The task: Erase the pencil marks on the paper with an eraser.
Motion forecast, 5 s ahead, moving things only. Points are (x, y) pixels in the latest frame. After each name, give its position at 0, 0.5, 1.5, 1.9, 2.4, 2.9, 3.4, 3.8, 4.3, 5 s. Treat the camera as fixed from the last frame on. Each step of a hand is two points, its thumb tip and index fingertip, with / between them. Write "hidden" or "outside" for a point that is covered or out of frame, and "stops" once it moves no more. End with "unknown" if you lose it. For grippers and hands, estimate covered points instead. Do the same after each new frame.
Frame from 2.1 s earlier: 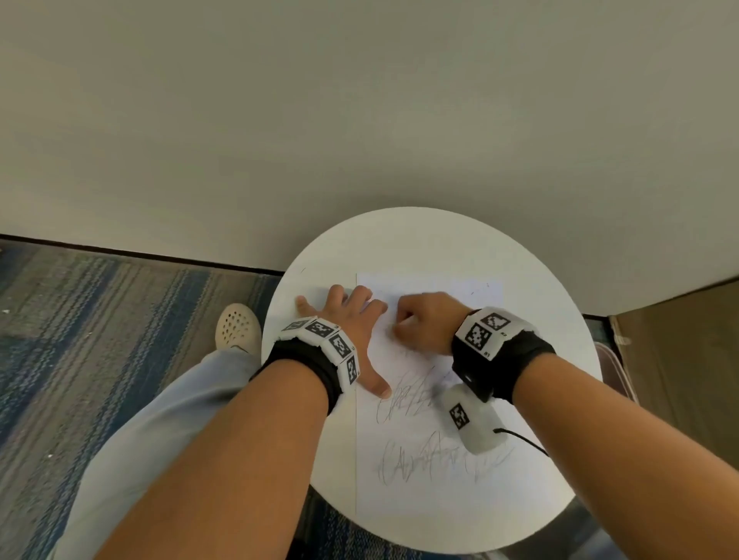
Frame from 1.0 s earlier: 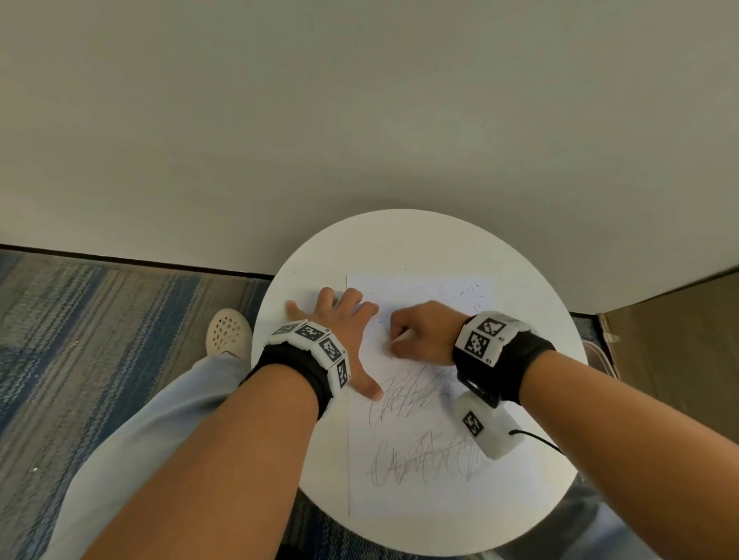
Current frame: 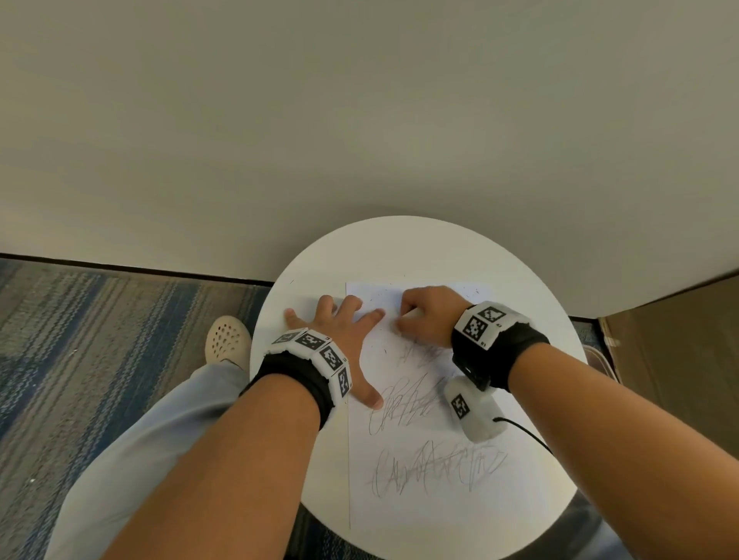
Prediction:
small white eraser: (409, 314) (416, 313) (423, 321) (413, 351) (411, 348) (426, 320) (427, 320) (435, 306) (439, 307) (431, 327)
left hand: (382, 404)/(380, 310) (381, 402)/(381, 310) (381, 404)/(380, 310) (380, 403)/(380, 309) (382, 402)/(380, 308) (405, 397)/(409, 308) (405, 401)/(408, 312) (404, 401)/(403, 310) stops
right hand: (394, 326)/(402, 326) (402, 324)/(413, 325) (410, 331)/(418, 332) (400, 356)/(410, 354) (401, 354)/(410, 353) (415, 329)/(424, 329) (420, 325)/(428, 328) (419, 313)/(427, 317) (425, 314)/(434, 317) (417, 335)/(426, 336)

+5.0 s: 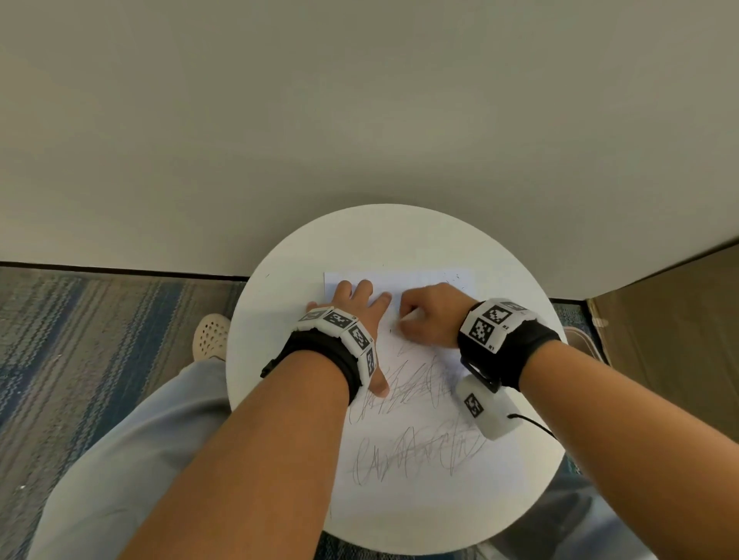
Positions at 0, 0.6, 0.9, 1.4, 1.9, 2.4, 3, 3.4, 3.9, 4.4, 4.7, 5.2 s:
small white eraser: (409, 316) (408, 335) (410, 341) (408, 326) (415, 313) (424, 316) (434, 304) (435, 309) (444, 304) (451, 303) stops
left hand: (384, 391)/(384, 296) (383, 391)/(385, 295) (385, 391)/(385, 295) (387, 390)/(385, 295) (388, 390)/(385, 296) (389, 388)/(386, 293) (411, 381)/(410, 292) (418, 386)/(414, 293) stops
right hand: (395, 325)/(404, 325) (398, 341)/(408, 340) (402, 345)/(411, 344) (401, 329)/(410, 329) (409, 314)/(417, 315) (418, 321)/(425, 320) (428, 310)/(435, 311) (423, 317)/(430, 318) (431, 313)/(437, 314) (438, 312)/(450, 313) stops

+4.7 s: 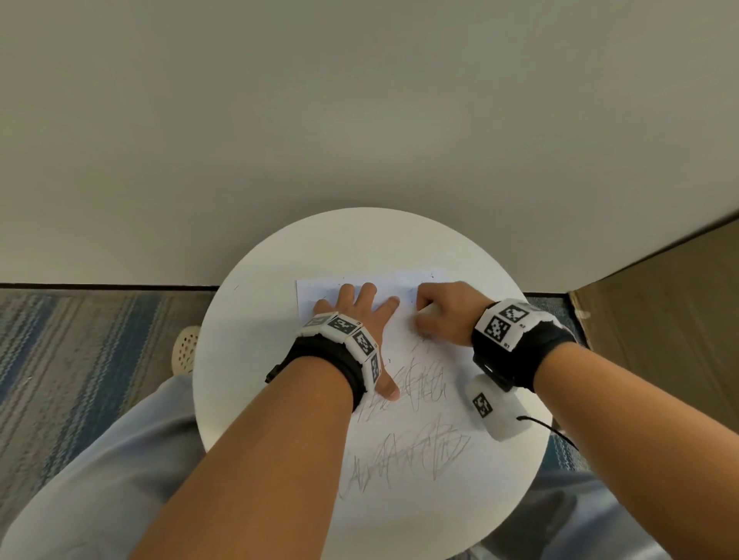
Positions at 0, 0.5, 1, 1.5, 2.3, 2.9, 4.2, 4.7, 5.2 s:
small white eraser: (424, 311) (426, 309) (430, 315) (435, 309) (422, 310) (439, 303) (438, 314) stops
left hand: (395, 393)/(394, 297) (396, 392)/(395, 296) (396, 392)/(395, 296) (396, 393)/(396, 295) (395, 393)/(396, 296) (416, 378)/(407, 296) (418, 377)/(407, 298) (418, 379)/(407, 299) (418, 379)/(425, 308)
right hand: (414, 321)/(423, 321) (416, 319)/(426, 319) (417, 325)/(427, 325) (424, 320)/(432, 319) (412, 318)/(420, 319) (429, 310)/(439, 309) (430, 320)/(439, 320) stops

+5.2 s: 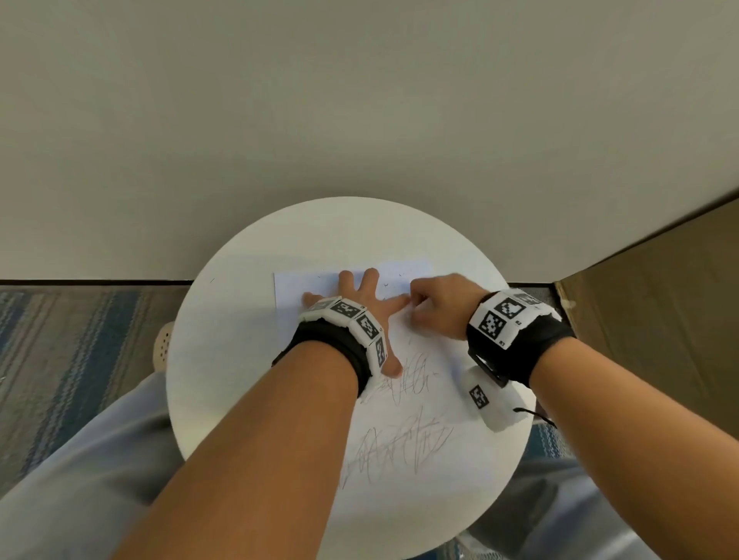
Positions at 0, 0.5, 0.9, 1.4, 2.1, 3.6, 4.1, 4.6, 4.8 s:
small white eraser: (419, 306) (421, 306) (414, 325) (413, 328) (423, 304) (416, 278) (331, 355) hidden hidden
left hand: (401, 372)/(408, 300) (401, 374)/(407, 297) (401, 373)/(407, 296) (400, 373)/(405, 296) (391, 375)/(390, 277) (293, 422)/(280, 306) (290, 445)/(285, 319) (301, 450)/(293, 318) (302, 447)/(294, 317)
right hand: (413, 312)/(419, 314) (410, 316)/(419, 317) (406, 333)/(412, 329) (405, 336)/(408, 332) (426, 310)/(426, 310) (415, 263)/(399, 277) (319, 349)/(332, 357) (302, 374)/(318, 378) (305, 360)/(321, 369)

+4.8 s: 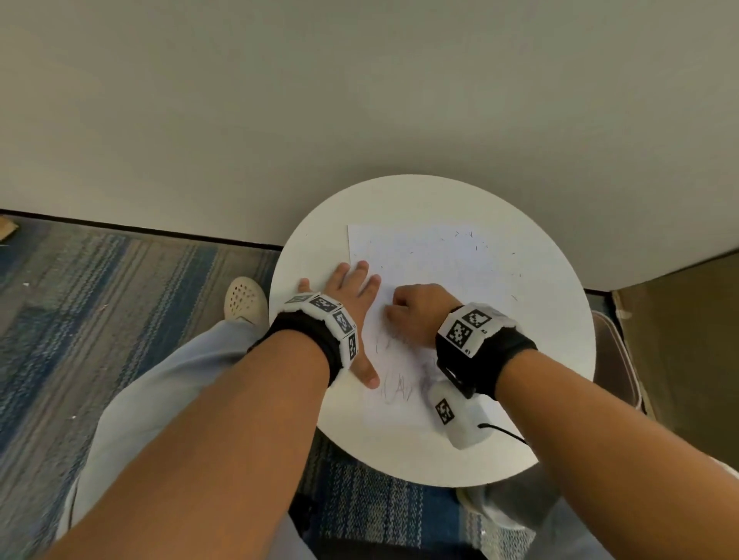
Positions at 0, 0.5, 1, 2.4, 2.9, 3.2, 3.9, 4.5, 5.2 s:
left hand: (375, 382)/(374, 274) (375, 382)/(373, 275) (376, 382)/(374, 274) (375, 384)/(374, 274) (376, 383)/(375, 275) (376, 383)/(375, 276) (373, 386)/(383, 277) (375, 385)/(383, 278) (399, 378)/(401, 273)
right hand: (386, 308)/(396, 319) (384, 308)/(397, 318) (379, 312)/(390, 320) (381, 340)/(399, 350) (391, 307)/(403, 314) (392, 311)/(404, 319) (406, 307)/(417, 316) (415, 300)/(427, 311) (424, 298)/(417, 297)

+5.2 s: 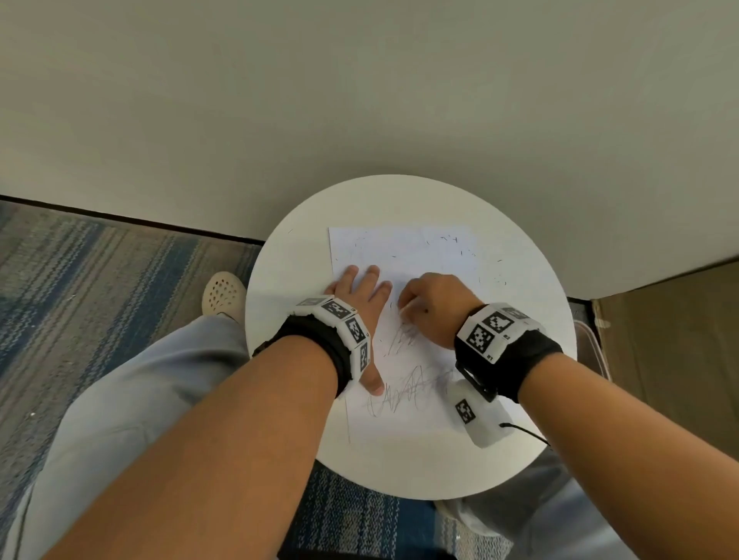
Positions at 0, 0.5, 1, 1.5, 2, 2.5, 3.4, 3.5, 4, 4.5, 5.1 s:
small white eraser: (408, 307) (397, 310) (403, 312) (393, 333) (390, 343) (398, 331) (419, 312) (426, 299) (429, 298) (443, 285) (419, 319)
left hand: (379, 384)/(386, 275) (380, 385)/(386, 275) (380, 385)/(387, 276) (381, 386)/(387, 276) (380, 388)/(387, 277) (380, 386)/(387, 276) (379, 386)/(386, 276) (378, 387)/(385, 276) (378, 386)/(384, 276) (401, 378)/(405, 273) (401, 378)/(408, 274)
right hand: (408, 303)/(401, 301) (401, 302)/(390, 301) (408, 309)/(398, 309) (397, 327)/(389, 329) (389, 338)/(380, 341) (393, 333)/(384, 334) (413, 320)/(405, 322) (423, 305)/(413, 307) (426, 303)/(421, 298) (442, 294)/(433, 291) (420, 319)/(415, 315)

